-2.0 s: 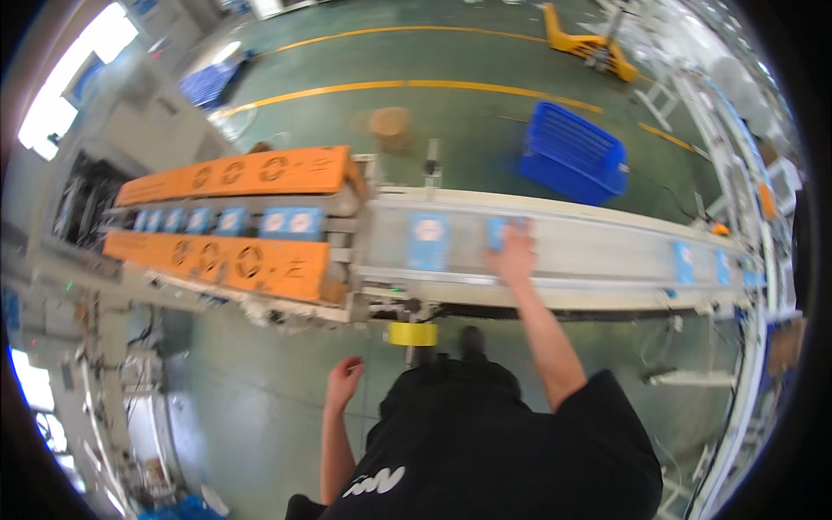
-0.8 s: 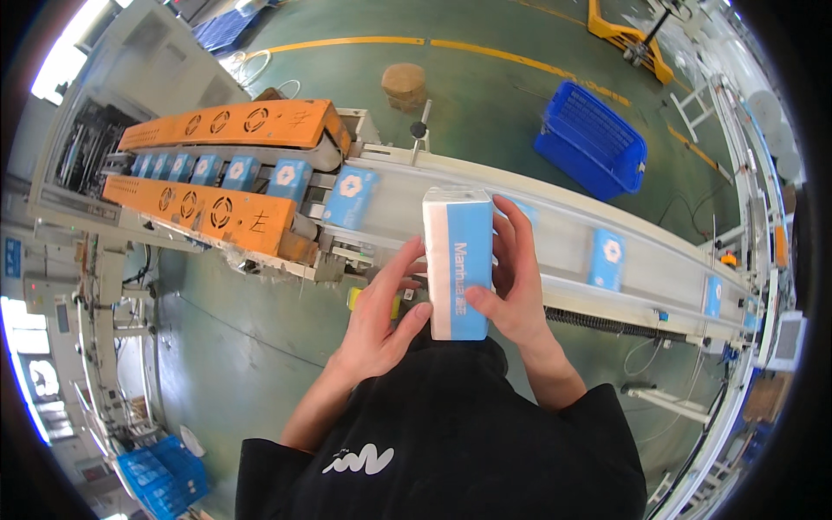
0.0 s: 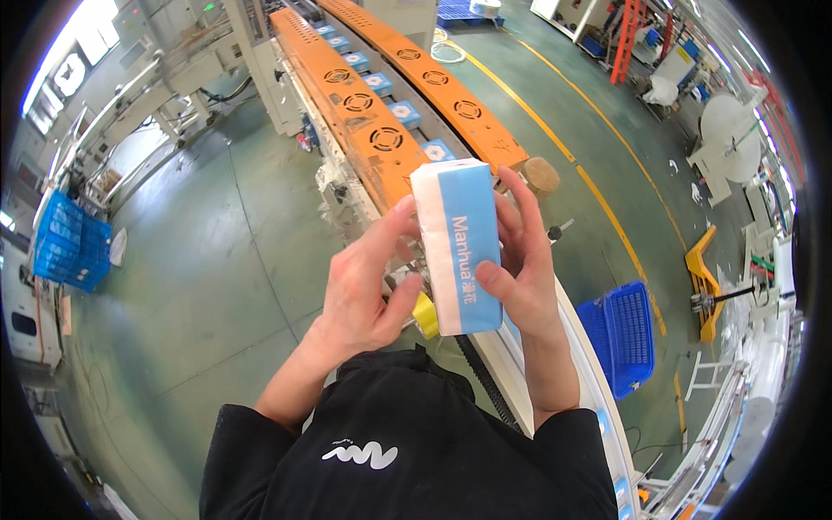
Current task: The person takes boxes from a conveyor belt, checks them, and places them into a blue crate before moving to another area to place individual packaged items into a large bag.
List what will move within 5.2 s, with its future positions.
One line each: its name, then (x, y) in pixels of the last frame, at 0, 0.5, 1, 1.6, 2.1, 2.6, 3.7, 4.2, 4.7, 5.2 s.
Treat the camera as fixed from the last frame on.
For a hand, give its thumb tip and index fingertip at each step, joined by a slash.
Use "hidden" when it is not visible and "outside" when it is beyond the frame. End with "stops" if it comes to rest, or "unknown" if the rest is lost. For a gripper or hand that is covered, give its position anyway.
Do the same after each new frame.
blue and white tissue pack: (459, 247) (468, 236) (516, 238) (555, 326) (563, 359) hidden hidden hidden hidden hidden
blue and white tissue pack: hidden hidden hidden hidden (515, 248) (591, 336) (641, 359) (574, 349) hidden hidden
left hand: (413, 276)/(410, 200) (407, 301)/(453, 252) (446, 343)/(494, 333) (443, 326)/(461, 316) (439, 320)/(454, 311) (450, 316)/(474, 310) (491, 375)/(521, 380) (311, 376)/(317, 369) (265, 412)/(262, 408) (211, 408)/(215, 410)
right hand: (469, 270)/(503, 170) (482, 244)/(515, 177) (531, 242)/(558, 193) (549, 322)/(584, 320) (551, 350)/(575, 353) (559, 342)/(594, 341) (587, 376)/(629, 358) (539, 363)/(564, 358) (304, 318)/(313, 295) (298, 345)/(309, 344)

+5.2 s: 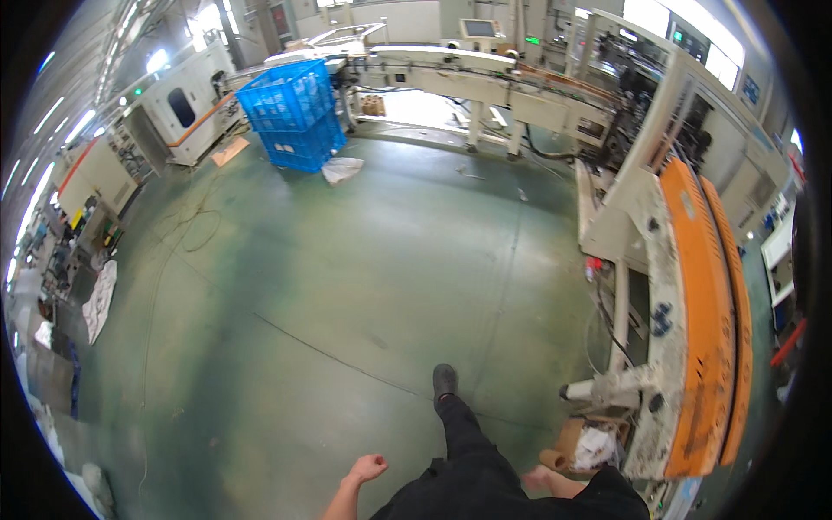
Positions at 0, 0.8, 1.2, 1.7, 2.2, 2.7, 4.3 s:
tissue pack with white tissue stack: hidden hidden hidden hidden hidden (263, 80) (251, 65)
left hand: (383, 466)/(380, 465) (279, 346)/(281, 349) (220, 242)/(223, 246) (211, 219)/(213, 220) (194, 179)/(196, 180) (201, 146)/(202, 148) (258, 61)/(259, 64)
right hand: (516, 475)/(523, 479) (327, 220)/(331, 222) (331, 225)/(332, 228) (253, 144)/(256, 146) (235, 92)/(236, 92) (261, 80)/(266, 75) (251, 62)/(252, 64)

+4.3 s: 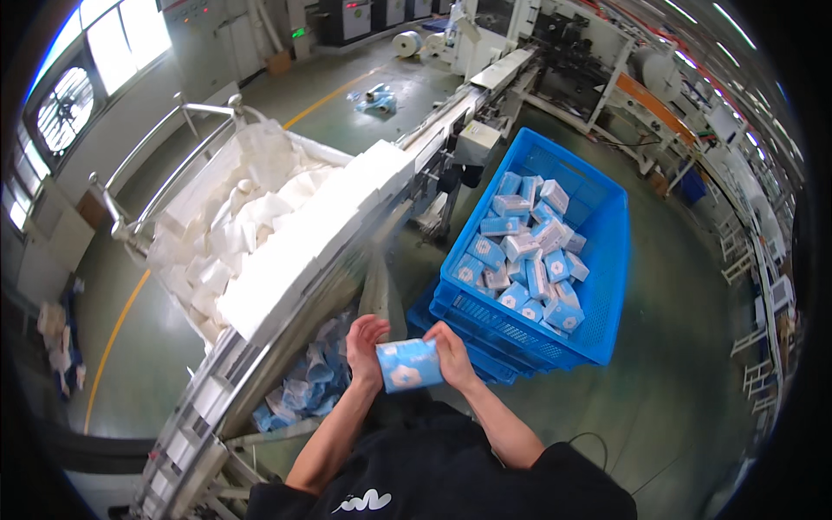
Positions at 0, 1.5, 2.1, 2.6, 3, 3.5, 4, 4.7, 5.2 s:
tissue pack with white tissue stack: (410, 364) (512, 420) (475, 406) (445, 391) (448, 398) (414, 424) (512, 292) (479, 256) (479, 257)
blue plastic wrapper: hidden hidden (439, 364) (418, 368) (397, 360) (328, 351) (299, 398) (307, 386) (298, 388)
left hand: (365, 331)/(383, 329) (462, 395)/(473, 375) (429, 348)/(429, 351) (423, 359)/(436, 354) (385, 339)/(391, 337) (278, 314)/(288, 314) (306, 412)/(297, 398) (322, 401)/(310, 377) (306, 402)/(288, 384)
right hand: (433, 341)/(423, 348) (475, 404)/(499, 393) (456, 407)/(464, 390) (460, 397)/(456, 381) (450, 399)/(456, 378) (432, 432)/(420, 404) (531, 314)/(525, 290) (475, 270)/(478, 276) (523, 261)/(519, 269)

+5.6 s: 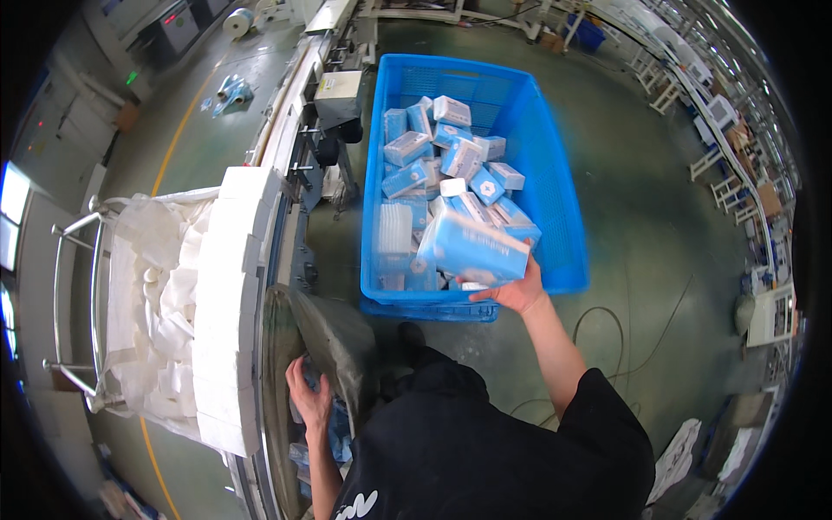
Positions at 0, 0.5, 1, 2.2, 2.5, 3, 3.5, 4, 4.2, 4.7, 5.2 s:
tissue pack with white tissue stack: (476, 250) (397, 443) (414, 409) (467, 390) (474, 389) (462, 395) (530, 405) (491, 407) (465, 396) (419, 399) (427, 395)
left hand: (323, 379)/(302, 358) (377, 450)/(368, 393) (386, 385)/(391, 370) (435, 363)/(439, 365) (466, 378)/(455, 368) (417, 358)/(413, 360) (313, 359)/(311, 356) (318, 433)/(304, 417) (404, 437)/(385, 392) (378, 400)/(392, 389) (370, 394)/(385, 391)
right hand: (524, 238)/(473, 241) (464, 395)/(409, 396) (420, 419)/(426, 378) (484, 391)/(477, 367) (462, 401)/(480, 368) (456, 402)/(469, 377) (526, 419)/(541, 385) (493, 419)/(496, 383) (481, 405)/(480, 364) (443, 412)/(451, 366) (455, 404)/(450, 379)

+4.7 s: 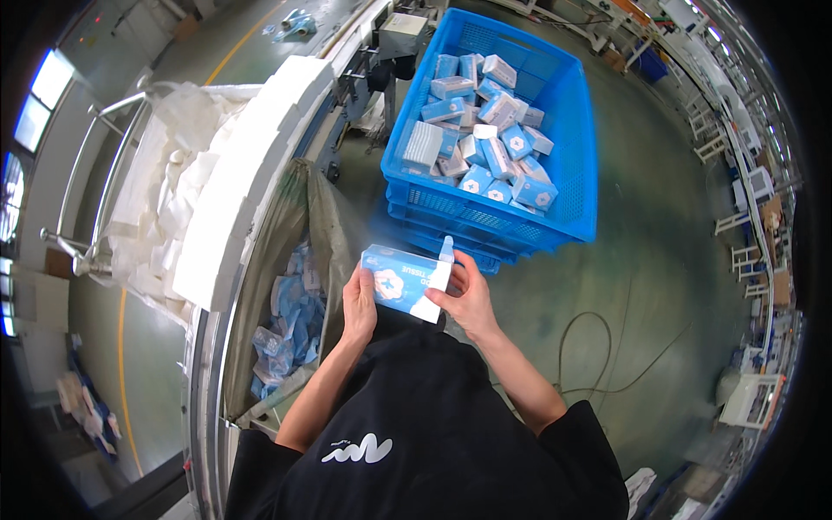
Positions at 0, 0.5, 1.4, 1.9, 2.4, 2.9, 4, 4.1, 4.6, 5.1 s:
tissue pack with white tissue stack: (406, 282) (414, 279) (440, 277) (374, 294) (383, 240) (422, 150) (426, 126) stops
tissue pack with white tissue stack: (442, 109) (442, 109) (442, 109) (442, 109) (442, 109) (442, 109) (441, 119) (448, 115) (475, 116) (399, 289)
blue plastic wrapper: (397, 279) (395, 270) (284, 338) hidden hidden hidden hidden hidden hidden hidden
left hand: (365, 268)/(381, 267) (360, 253)/(375, 257) (287, 349)/(282, 343) (328, 282)/(352, 269) (362, 248)/(345, 220) (404, 169)/(371, 162) (330, 229)/(320, 225) (329, 231)/(319, 226) (380, 167)/(383, 162) (394, 242)/(408, 239)
right hand: (426, 295)/(446, 254) (440, 294)/(442, 269) (475, 276)/(461, 270) (398, 284)/(393, 275) (405, 231)/(402, 208) (441, 132)/(440, 129) (451, 107)/(456, 123) (456, 109)/(460, 119) (496, 153)/(503, 119) (406, 283)/(420, 267)

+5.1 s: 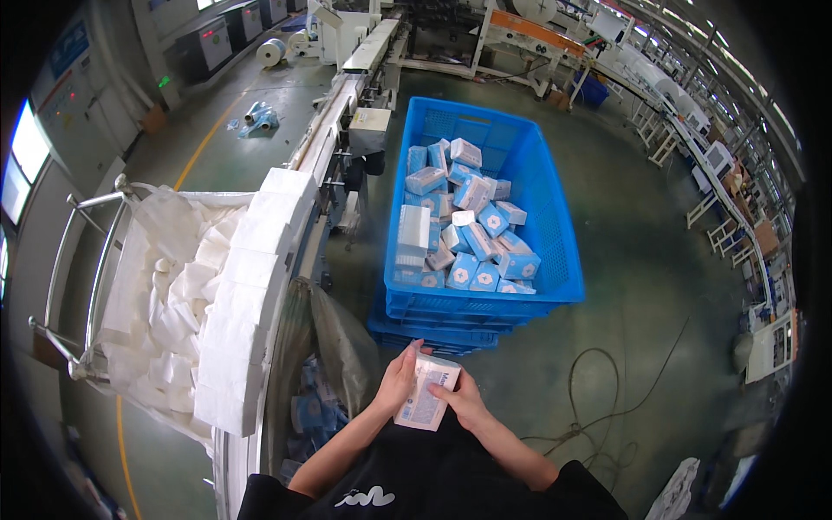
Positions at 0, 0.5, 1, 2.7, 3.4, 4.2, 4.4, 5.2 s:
tissue pack with white tissue stack: (425, 391) (416, 400) (497, 394) (513, 358) (523, 345) (471, 281) (450, 244) (409, 236)
blue plastic wrapper: hidden hidden hidden (498, 365) (303, 407) (311, 438) (308, 438) (324, 426)
left hand: (411, 351)/(421, 344) (389, 352)/(395, 360) (468, 335)/(473, 340) (493, 384)/(486, 387) (317, 428)/(311, 416) (313, 443)/(304, 432) (316, 446)/(302, 430) (346, 440)/(323, 428)
right hand: (430, 386)/(437, 367) (415, 395)/(430, 375) (505, 376)/(484, 360) (520, 363)/(521, 339) (547, 331)/(526, 327) (489, 272)/(483, 261) (467, 236)/(463, 230) (416, 226)/(427, 228)

